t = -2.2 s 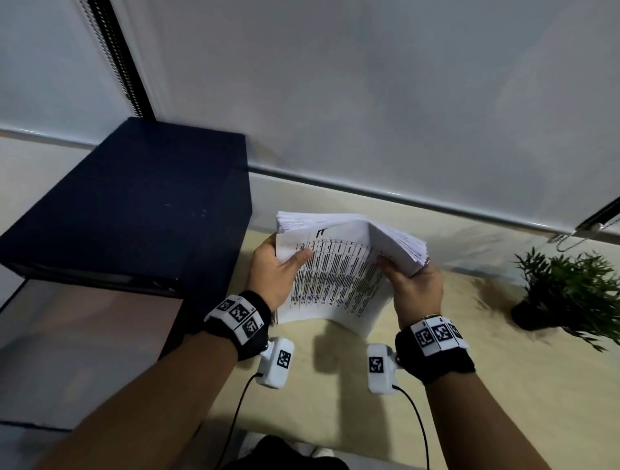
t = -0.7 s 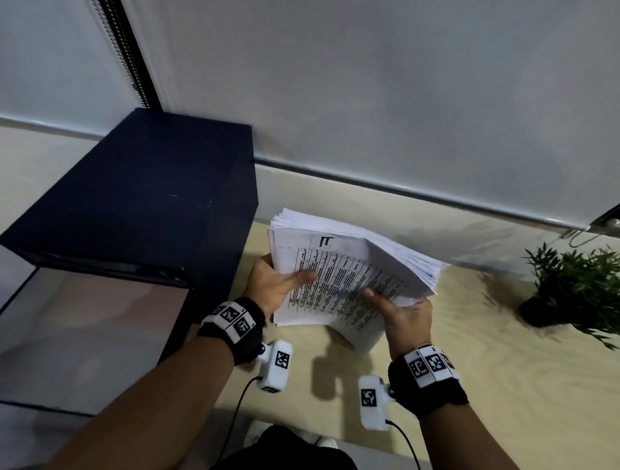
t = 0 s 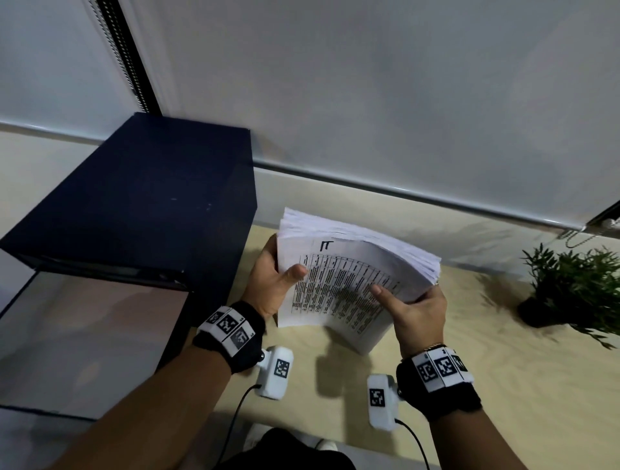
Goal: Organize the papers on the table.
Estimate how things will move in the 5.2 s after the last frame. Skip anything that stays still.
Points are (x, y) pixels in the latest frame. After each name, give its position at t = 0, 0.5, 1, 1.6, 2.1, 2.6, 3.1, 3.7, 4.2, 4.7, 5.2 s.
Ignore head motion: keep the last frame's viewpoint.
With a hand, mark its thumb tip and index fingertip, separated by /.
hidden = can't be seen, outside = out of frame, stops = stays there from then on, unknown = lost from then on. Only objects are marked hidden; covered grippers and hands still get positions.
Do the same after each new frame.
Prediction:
stack of printed white papers: (349, 277) (349, 280) (338, 264) (344, 259) (335, 290) (334, 293) (335, 286) (358, 253) (345, 275) (343, 275) (350, 279)
left hand: (312, 266)/(303, 239) (309, 238)/(294, 219) (337, 245)/(345, 220) (286, 262)/(278, 251) (285, 270)/(278, 249) (287, 263)/(285, 257) (332, 264)/(331, 254) (309, 259)/(300, 250) (315, 264)/(306, 256) (320, 261)/(312, 256) (324, 255)/(300, 228)
right hand: (373, 291)/(395, 269) (376, 283)/(398, 262) (360, 253)/(369, 254) (408, 276)/(428, 262) (398, 291)/(406, 272) (396, 296)/(403, 289) (401, 277)/(407, 264) (381, 272)/(394, 256) (372, 283)/(385, 275) (371, 280)/(379, 275) (391, 264)/(416, 243)

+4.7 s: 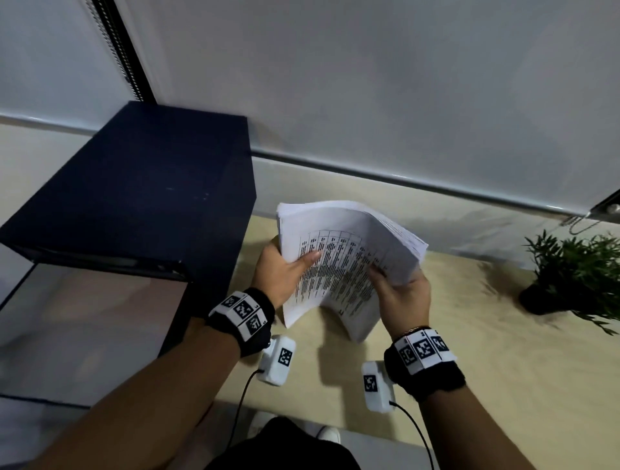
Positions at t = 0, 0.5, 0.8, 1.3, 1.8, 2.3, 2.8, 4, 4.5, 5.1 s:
stack of printed white papers: (343, 264) (349, 267) (349, 264) (353, 259) (349, 261) (349, 265) (341, 253) (340, 279) stops
left hand: (319, 250)/(311, 245) (322, 243)/(298, 216) (292, 203)/(303, 201) (325, 251)/(317, 230) (324, 243)/(310, 239) (321, 254)/(310, 240) (308, 226)/(303, 206) (283, 244)/(277, 221) (307, 246)/(298, 239) (326, 258)/(334, 255)
right hand: (371, 268)/(379, 264) (390, 252)/(416, 230) (433, 234)/(424, 226) (375, 286)/(387, 276) (362, 284)/(385, 268) (370, 280)/(377, 276) (406, 262)/(424, 251) (393, 286)/(409, 259) (401, 284)/(410, 277) (403, 268)/(411, 251)

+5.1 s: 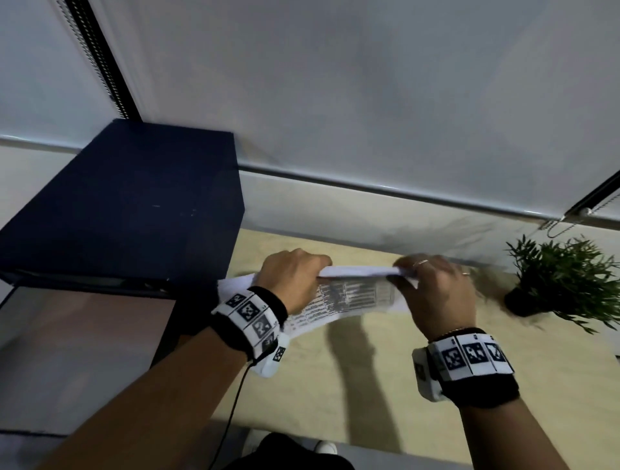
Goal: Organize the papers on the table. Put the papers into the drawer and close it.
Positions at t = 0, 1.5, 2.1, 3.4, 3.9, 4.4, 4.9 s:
stack of printed white papers: (331, 294) (345, 279) (344, 279) (333, 319) (306, 337) (310, 334) (309, 321)
left hand: (315, 270)/(323, 266) (284, 227)/(292, 218) (310, 267)/(305, 247) (271, 337)/(264, 337) (252, 333)/(241, 332) (253, 325)/(244, 325) (253, 314)/(249, 306)
right hand: (390, 277)/(397, 260) (416, 252)/(413, 239) (368, 281)/(377, 269) (362, 332)/(364, 334) (372, 317)/(378, 317) (371, 324)/(372, 322) (387, 336)/(389, 326)

